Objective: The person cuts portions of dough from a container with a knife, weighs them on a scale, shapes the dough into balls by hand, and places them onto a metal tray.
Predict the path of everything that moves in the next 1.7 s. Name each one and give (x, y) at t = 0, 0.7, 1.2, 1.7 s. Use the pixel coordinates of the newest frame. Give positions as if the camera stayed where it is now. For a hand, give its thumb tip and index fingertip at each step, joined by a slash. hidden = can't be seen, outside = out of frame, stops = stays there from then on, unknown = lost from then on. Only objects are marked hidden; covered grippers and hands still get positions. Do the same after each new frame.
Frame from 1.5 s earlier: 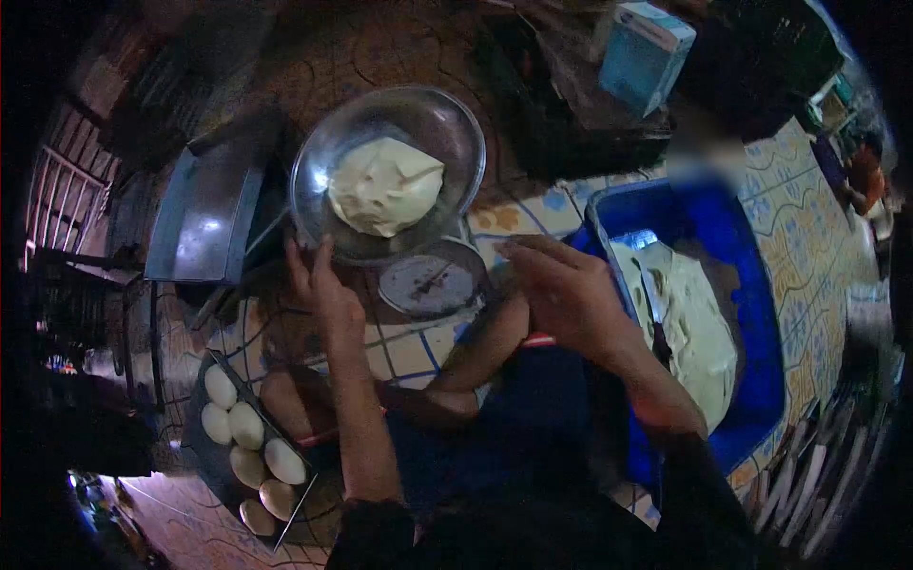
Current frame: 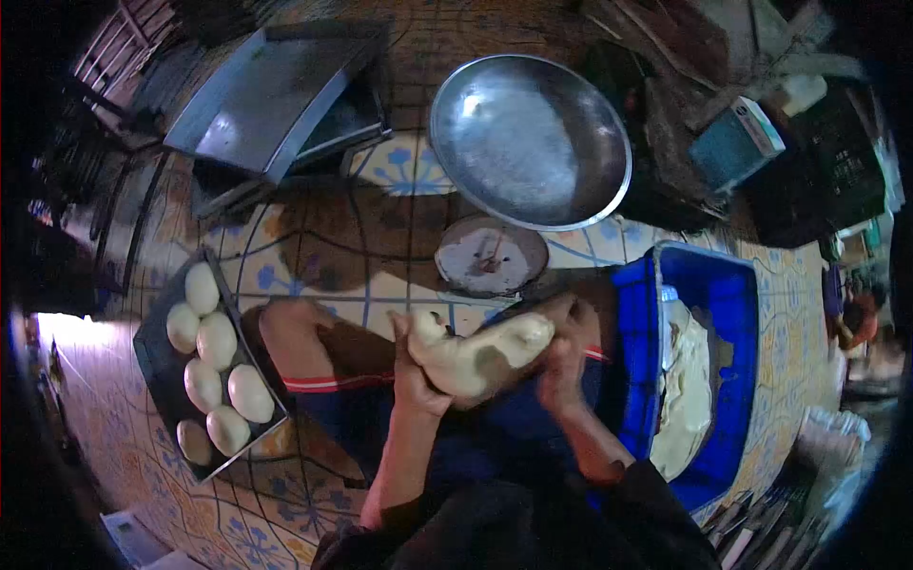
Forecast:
pale portion of dough: (475, 359) (501, 343) (471, 354) (467, 381)
left hand: (388, 316)/(443, 296) (464, 317)/(472, 310) (418, 320)/(447, 303) (422, 335)/(456, 331)
right hand: (529, 339)/(521, 315) (530, 327)/(526, 322) (520, 314)/(513, 330) (491, 332)/(488, 340)

